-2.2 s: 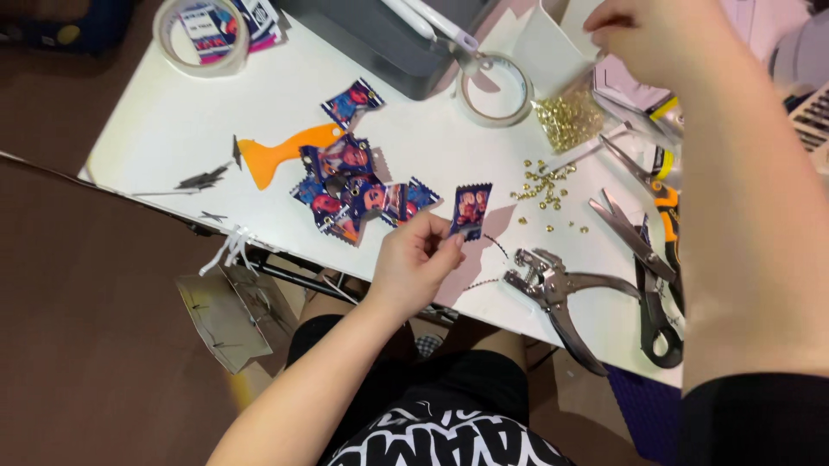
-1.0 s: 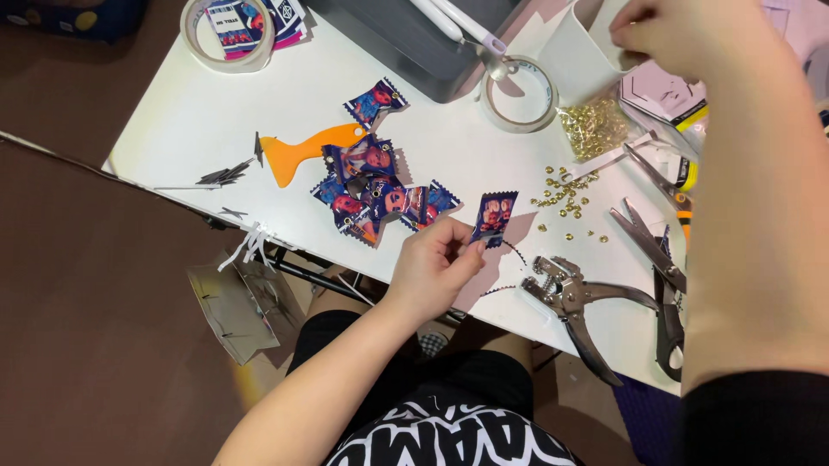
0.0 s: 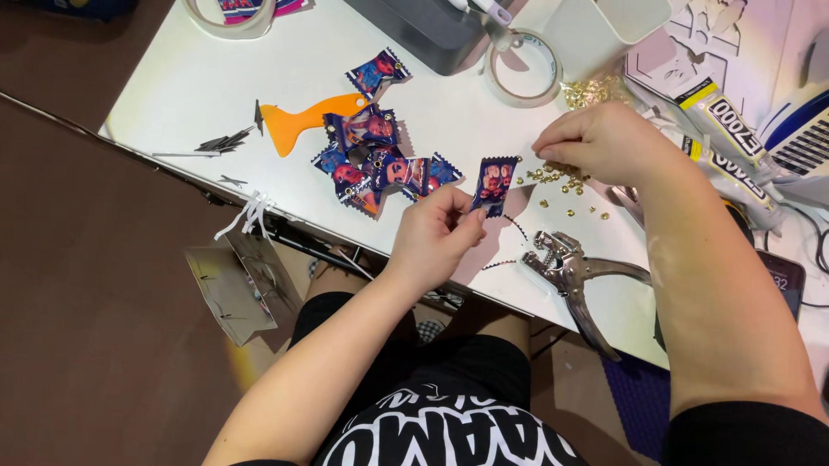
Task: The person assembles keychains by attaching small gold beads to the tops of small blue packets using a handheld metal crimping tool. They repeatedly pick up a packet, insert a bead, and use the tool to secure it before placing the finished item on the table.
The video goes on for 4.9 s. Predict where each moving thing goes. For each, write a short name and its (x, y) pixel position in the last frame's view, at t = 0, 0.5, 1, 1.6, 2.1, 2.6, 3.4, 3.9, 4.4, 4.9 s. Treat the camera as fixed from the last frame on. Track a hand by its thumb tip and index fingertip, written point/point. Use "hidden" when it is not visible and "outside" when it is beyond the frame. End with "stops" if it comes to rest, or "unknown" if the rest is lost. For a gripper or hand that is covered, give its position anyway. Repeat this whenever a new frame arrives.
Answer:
blue packet with two faces: (495, 184) (494, 184) (495, 183) (488, 177) (487, 172) (496, 179) (508, 194) (490, 172) (495, 176) (508, 184)
left hand: (482, 214)/(475, 219) (480, 213)/(475, 218) (481, 212)/(476, 218) (478, 206)/(474, 214) (478, 206)/(478, 211) (481, 208)/(483, 206) (479, 212)/(487, 207) stops
right hand: (548, 158)/(538, 150) (558, 156)/(550, 146) (543, 174)/(538, 162) (536, 218)/(534, 204) (498, 206)/(493, 203) (497, 218)/(502, 213) (491, 215)/(500, 206) (495, 202)/(499, 198) (494, 206)/(495, 206) (497, 217)/(499, 217)

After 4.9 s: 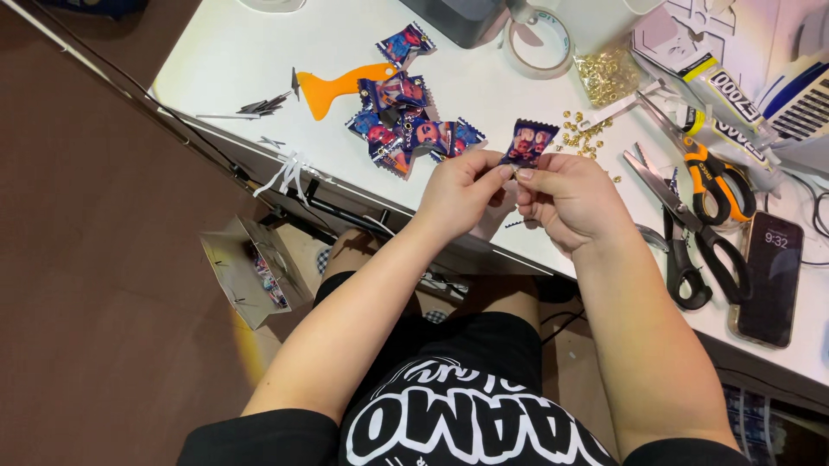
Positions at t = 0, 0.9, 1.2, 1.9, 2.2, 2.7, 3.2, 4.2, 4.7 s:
blue packet with two faces: (528, 144) (525, 137) (523, 136) (527, 156) (516, 152) (519, 177) (522, 173) (544, 206) (565, 195)
metal crimping pliers: (644, 234) (644, 234) (644, 234) (644, 234) (595, 238) (593, 238) (629, 268) (597, 299) (584, 285)
left hand: (506, 168)/(512, 167) (504, 163)/(511, 165) (506, 164)/(511, 164) (543, 178)/(503, 131) (516, 151)/(531, 151) (509, 175)/(540, 171) (515, 172)/(538, 168) (543, 213)/(566, 203) (562, 235)/(573, 230)
right hand: (518, 175)/(519, 177) (521, 166)/(527, 161) (520, 169)/(524, 164) (542, 176)/(544, 168) (560, 217)/(582, 196) (579, 293)/(618, 216) (642, 334)/(589, 257) (653, 348)/(544, 291) (603, 352)/(552, 305)

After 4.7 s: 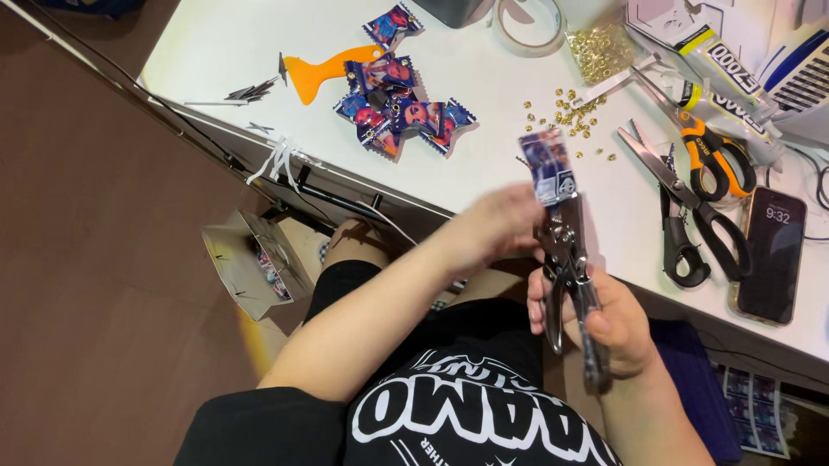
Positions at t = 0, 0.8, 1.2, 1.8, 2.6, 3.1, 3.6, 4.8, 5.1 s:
blue packet with two faces: (549, 167) (568, 173) (591, 182) (575, 190) (549, 183) (538, 183) (522, 176) (414, 86) (436, 86)
metal crimping pliers: (565, 252) (559, 248) (568, 260) (563, 265) (549, 267) (537, 273) (541, 272) (674, 195) (728, 167)
left hand: (547, 207)/(560, 204) (583, 278)/(571, 228) (587, 321)/(566, 289) (584, 316)/(580, 276) (539, 229)/(532, 210) (527, 219)/(516, 226) (518, 209)/(510, 217) (401, 114)/(413, 97) (504, 195)/(508, 157)
right hand: (588, 323)/(540, 280) (525, 305)/(524, 269) (521, 307)/(520, 276) (513, 310)/(515, 279) (528, 321)/(528, 271) (557, 354)/(518, 300) (579, 346)/(518, 293) (627, 268)/(678, 214) (661, 222)/(732, 177)

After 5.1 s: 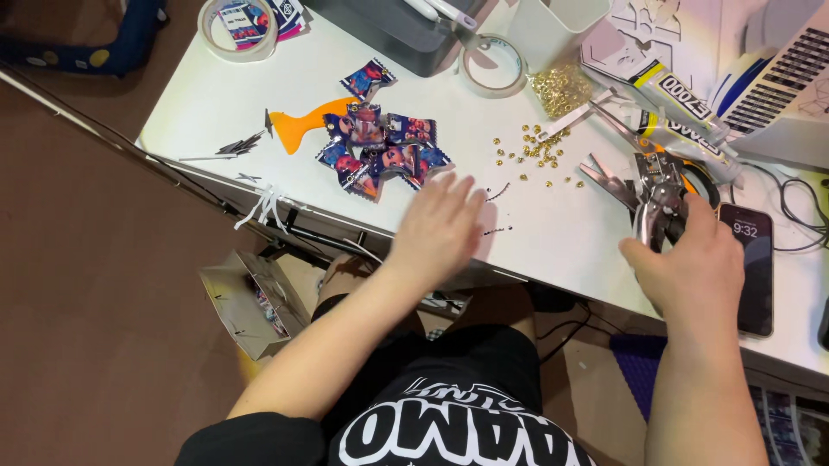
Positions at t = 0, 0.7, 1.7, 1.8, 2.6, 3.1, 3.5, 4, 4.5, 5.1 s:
metal crimping pliers: (662, 197) (652, 178) (637, 176) stops
loose gold eyelets: (540, 148) (540, 148) (540, 148) (540, 148) (555, 154) (557, 148) (559, 151) (546, 154) (551, 152) (526, 152)
left hand: (480, 226)/(481, 192) (519, 255)/(493, 188) (585, 223)/(574, 214) (539, 201)/(534, 167) (573, 181)/(538, 116) (565, 159)/(542, 114) (547, 142)/(543, 128) (530, 136)/(533, 110) (527, 144)/(538, 130) (499, 124)/(500, 117)
right hand: (630, 244)/(692, 198) (627, 211)/(674, 182) (610, 202)/(610, 200) (585, 180)/(586, 165) (576, 112)/(576, 106) (582, 123)/(582, 115) (585, 140)/(564, 130) (569, 147)/(551, 128) (554, 205)/(577, 159) (512, 156)/(519, 135)

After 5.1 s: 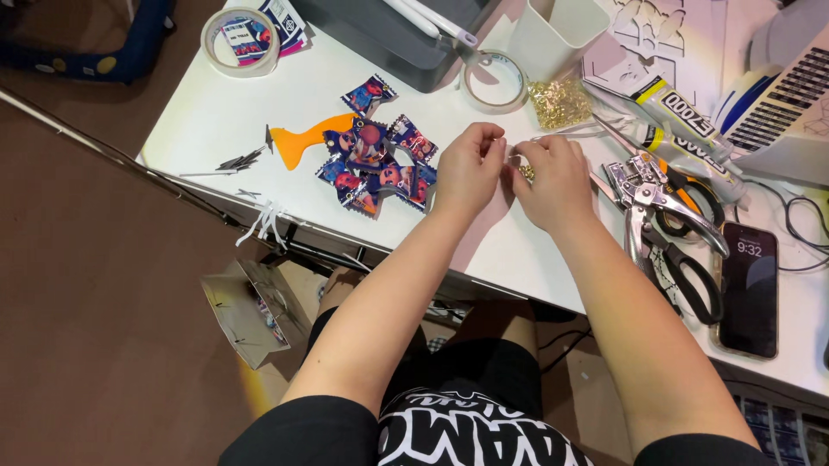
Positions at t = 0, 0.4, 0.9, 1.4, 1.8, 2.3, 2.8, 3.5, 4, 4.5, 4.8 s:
loose gold eyelets: (526, 170) (528, 172) (531, 176) (531, 176) (531, 176) (521, 170) (526, 176) (533, 185) (533, 185) (533, 185) (514, 221)
left hand: (499, 141)/(499, 134) (488, 137)/(495, 127) (487, 132)/(498, 122) (489, 133)/(488, 115) (484, 133)/(486, 114) (477, 134)/(482, 112) (479, 133)/(484, 114) (483, 129)/(494, 119) (491, 133)/(502, 133) (492, 135)/(501, 132) (545, 292)/(551, 311)
right hand: (512, 171)/(519, 151) (516, 161)/(525, 165) (599, 24)/(596, 6) outside/(558, 6) (549, 118)/(551, 112) (531, 189)/(516, 151) (522, 181)/(517, 175) (583, 9)/(573, 5) (588, 71)/(575, 66) (543, 124)/(534, 115) (509, 177)/(507, 159)

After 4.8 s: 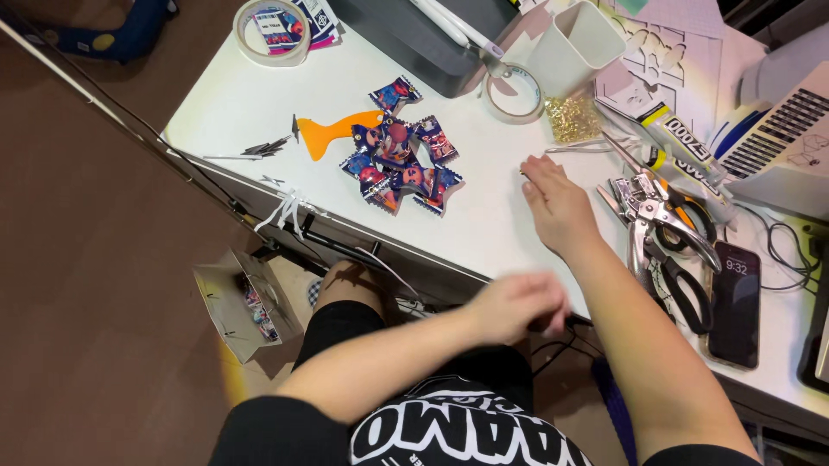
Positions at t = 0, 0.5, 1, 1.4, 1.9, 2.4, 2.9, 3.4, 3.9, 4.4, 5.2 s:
loose gold eyelets: (528, 226) (497, 272) (472, 309) hidden hidden hidden hidden hidden hidden hidden hidden
blue packet with red round figure: (395, 140) (395, 140) (395, 140) (395, 140) (395, 140) (395, 140) (401, 140) (406, 139) (533, 236) (535, 181) (542, 180)
left hand: (561, 294)/(565, 312) (488, 290)/(514, 301) (484, 285)/(511, 293) (532, 248)/(514, 261) (600, 0)/(613, 7) (639, 21)/(621, 24) (443, 123)/(421, 96) (406, 150)/(401, 135) (530, 253)/(525, 227) (517, 197)/(509, 185) (511, 202)/(504, 170)
right hand: (526, 183)/(524, 166) (488, 259)/(480, 243) (524, 299)/(503, 282) (578, 238)/(570, 236) (564, 244)/(555, 240) (560, 243)/(554, 237) (559, 239)/(556, 235) (553, 243)/(552, 240) (558, 228)/(551, 225) (527, 190)/(528, 194) (536, 194)/(540, 194)

